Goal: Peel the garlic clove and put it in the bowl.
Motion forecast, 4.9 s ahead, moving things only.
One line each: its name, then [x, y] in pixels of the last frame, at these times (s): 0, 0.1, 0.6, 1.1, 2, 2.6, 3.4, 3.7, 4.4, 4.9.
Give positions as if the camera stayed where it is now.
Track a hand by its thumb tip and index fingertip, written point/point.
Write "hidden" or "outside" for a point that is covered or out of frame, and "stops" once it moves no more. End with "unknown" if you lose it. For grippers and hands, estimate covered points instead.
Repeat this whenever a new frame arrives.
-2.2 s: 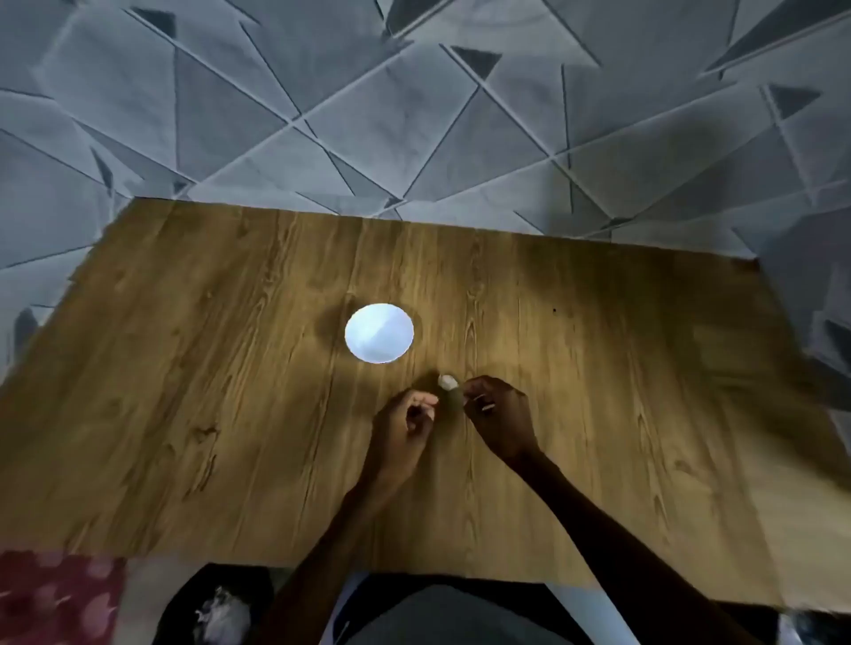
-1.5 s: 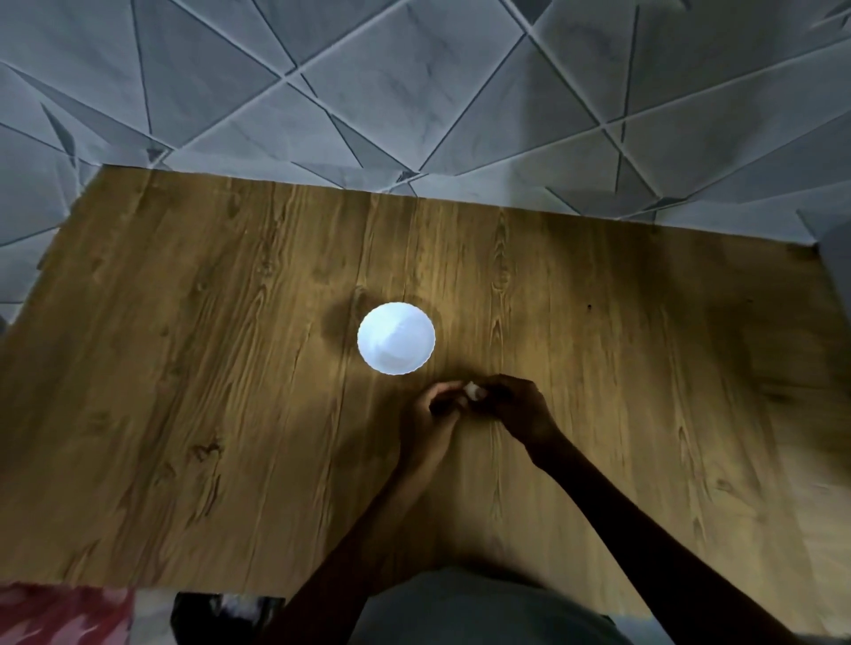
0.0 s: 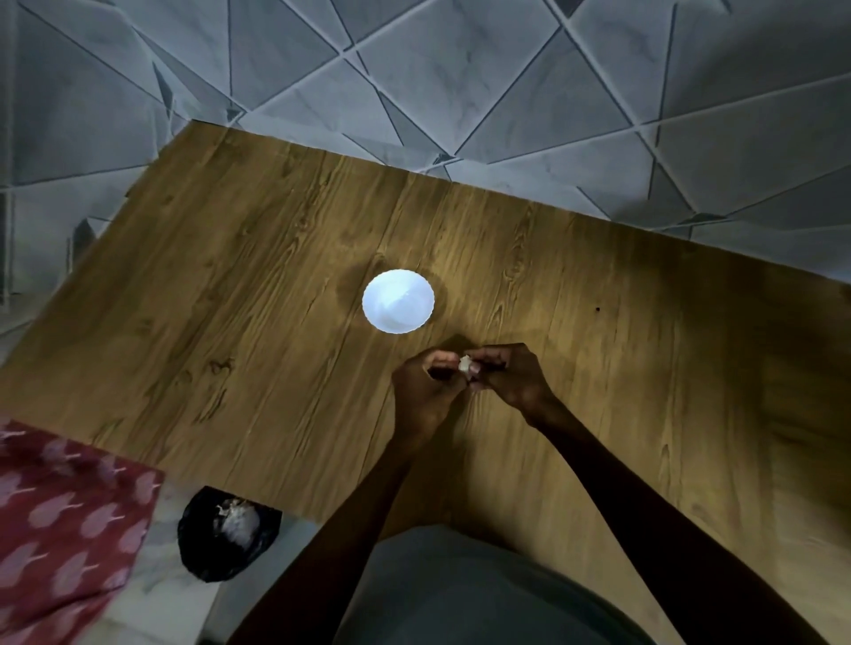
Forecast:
small garlic clove: hidden hidden hidden hidden [442, 392] [450, 404] [460, 407] hidden hidden hidden
left hand: [466, 372]/[458, 356] [468, 373]/[461, 352] [470, 370]/[464, 361] [465, 385]/[465, 371] [443, 393]/[446, 384] [439, 404]/[446, 396] [432, 417]/[424, 364] stops
right hand: [470, 368]/[468, 354] [468, 365]/[467, 351] [472, 368]/[472, 358] [472, 374]/[473, 367] [471, 373]/[467, 369] [461, 412]/[458, 411] [467, 401]/[481, 392] [469, 403]/[470, 396] [464, 407]/[465, 403] [456, 422]/[464, 411]

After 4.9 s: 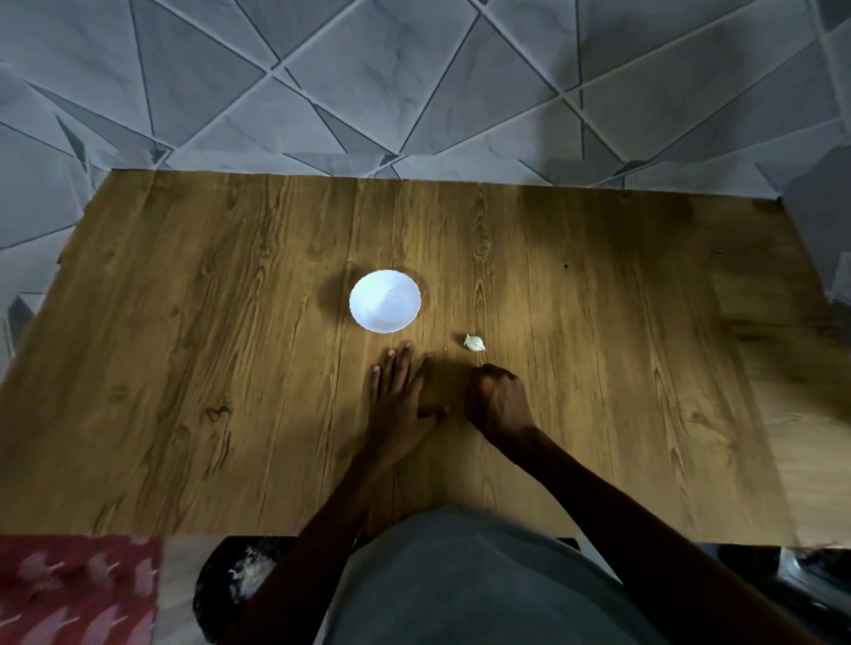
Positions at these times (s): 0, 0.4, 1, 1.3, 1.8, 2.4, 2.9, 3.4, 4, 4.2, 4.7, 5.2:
left hand: [446, 404]/[427, 355] [450, 384]/[451, 374] [451, 387]/[457, 386] [455, 383]/[463, 383] [450, 392]/[458, 389] [450, 398]/[440, 365] [450, 409]/[438, 372] [453, 383]/[454, 374] [456, 388]/[457, 386] [448, 383]/[452, 380] [448, 383]/[456, 382] [445, 382]/[452, 391]
right hand: [470, 401]/[474, 389] [476, 384]/[471, 383] [474, 384]/[464, 381] [479, 382]/[468, 379] [478, 385]/[466, 381] [479, 380]/[475, 382] [465, 416]/[480, 369] [469, 376]/[470, 374] [465, 374]/[470, 381] [475, 377]/[469, 378] [465, 373]/[460, 372] [470, 380]/[462, 379]

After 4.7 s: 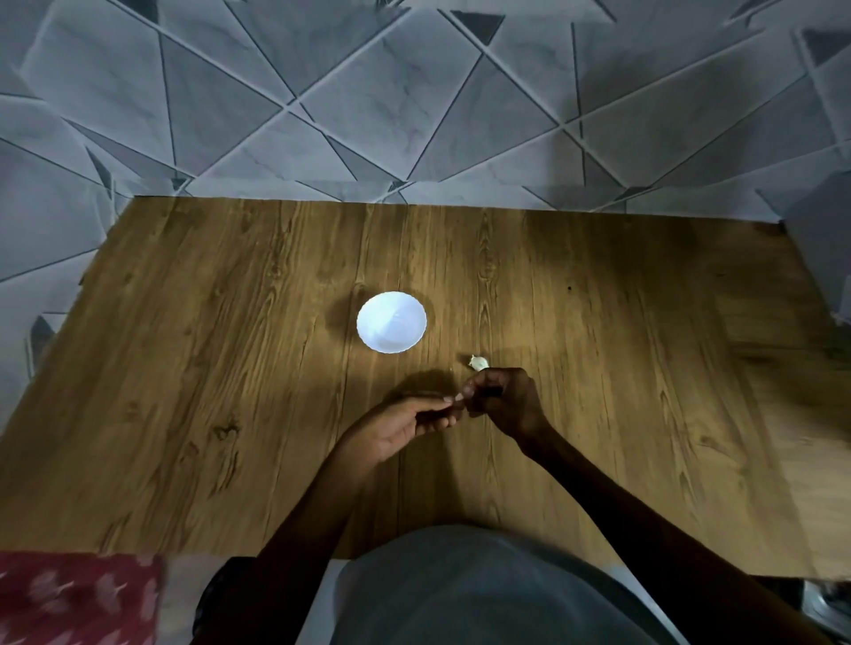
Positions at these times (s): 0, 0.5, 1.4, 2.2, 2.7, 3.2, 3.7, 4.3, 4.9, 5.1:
small garlic clove: [460, 396] [459, 399] [467, 402] [454, 400] [458, 399] [458, 408] [431, 409] [427, 396] stops
bits of papery garlic skin: hidden hidden hidden hidden hidden hidden [460, 417] [460, 416] [445, 412] [439, 411]
left hand: [452, 403]/[460, 402] [449, 402]/[456, 411] [462, 400]/[465, 399] [444, 405]/[452, 405] [447, 400]/[451, 403] [449, 404]/[453, 406] [426, 411]/[428, 407] [423, 399]/[424, 394] [413, 404]/[419, 396] [412, 406]/[418, 400]
right hand: [470, 393]/[465, 392] [474, 400]/[467, 400] [480, 397]/[475, 401] [477, 402]/[466, 402] [468, 400]/[468, 402] [474, 403]/[470, 407] [475, 411]/[470, 415] [486, 392]/[477, 389] [466, 424]/[454, 419] [465, 433]/[459, 421]

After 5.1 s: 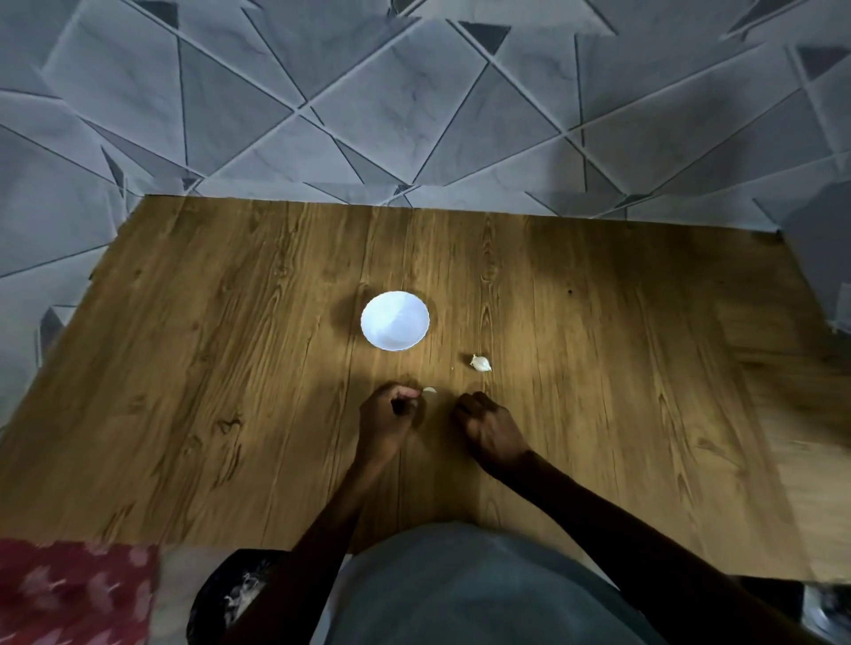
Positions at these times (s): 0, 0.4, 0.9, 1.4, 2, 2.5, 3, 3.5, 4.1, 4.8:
bits of papery garlic skin: [440, 408] [429, 404] [392, 409] [383, 421] [393, 430] [436, 441] [442, 441] [361, 509] outside hidden
left hand: [413, 403]/[419, 397] [416, 392]/[432, 393] [393, 391]/[404, 385] [383, 401]/[397, 396] [393, 411]/[407, 406] [429, 423]/[445, 422] [439, 421]/[451, 419] [357, 486]/[376, 474] outside outside/[207, 638]
right hand: [465, 430]/[459, 419] [433, 401]/[435, 392] [477, 379]/[464, 369] [455, 404]/[450, 394] [454, 412]/[441, 370] [450, 427]/[450, 416] [468, 426]/[462, 420] [430, 486]/[424, 483] outside outside

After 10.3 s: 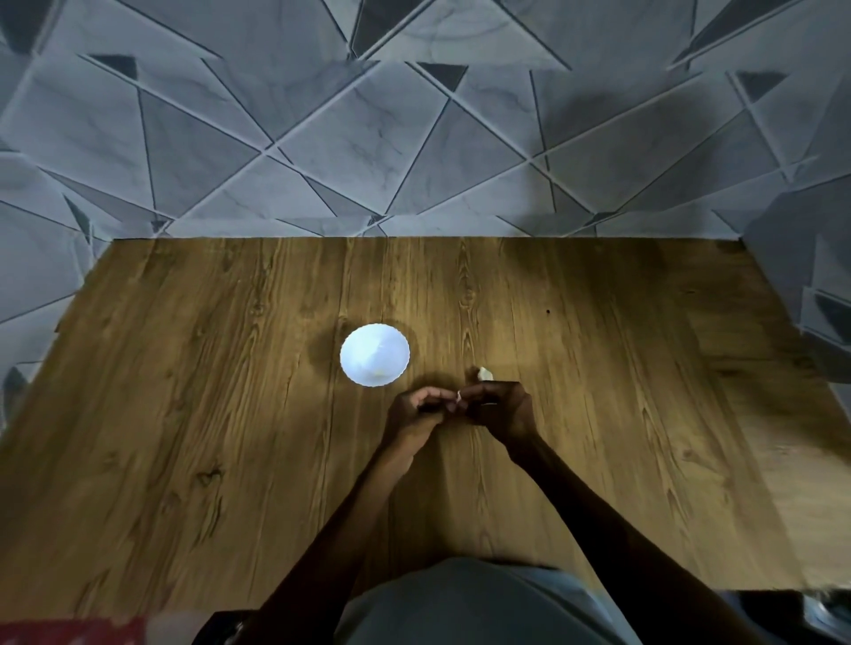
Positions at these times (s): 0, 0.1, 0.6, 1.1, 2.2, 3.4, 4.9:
small garlic clove: hidden hidden hidden [477, 419] hidden [464, 420] [458, 436]
left hand: [445, 411]/[451, 400] [444, 414]/[452, 403] [453, 416]/[457, 411] [453, 382]/[455, 380] [444, 407]/[456, 405] [452, 423]/[459, 423] [431, 440]/[442, 437]
right hand: [463, 405]/[459, 397] [467, 407]/[462, 402] [464, 410]/[464, 409] [482, 409]/[477, 412] [454, 385]/[479, 368] [484, 422]/[468, 422] [473, 436]/[472, 429]

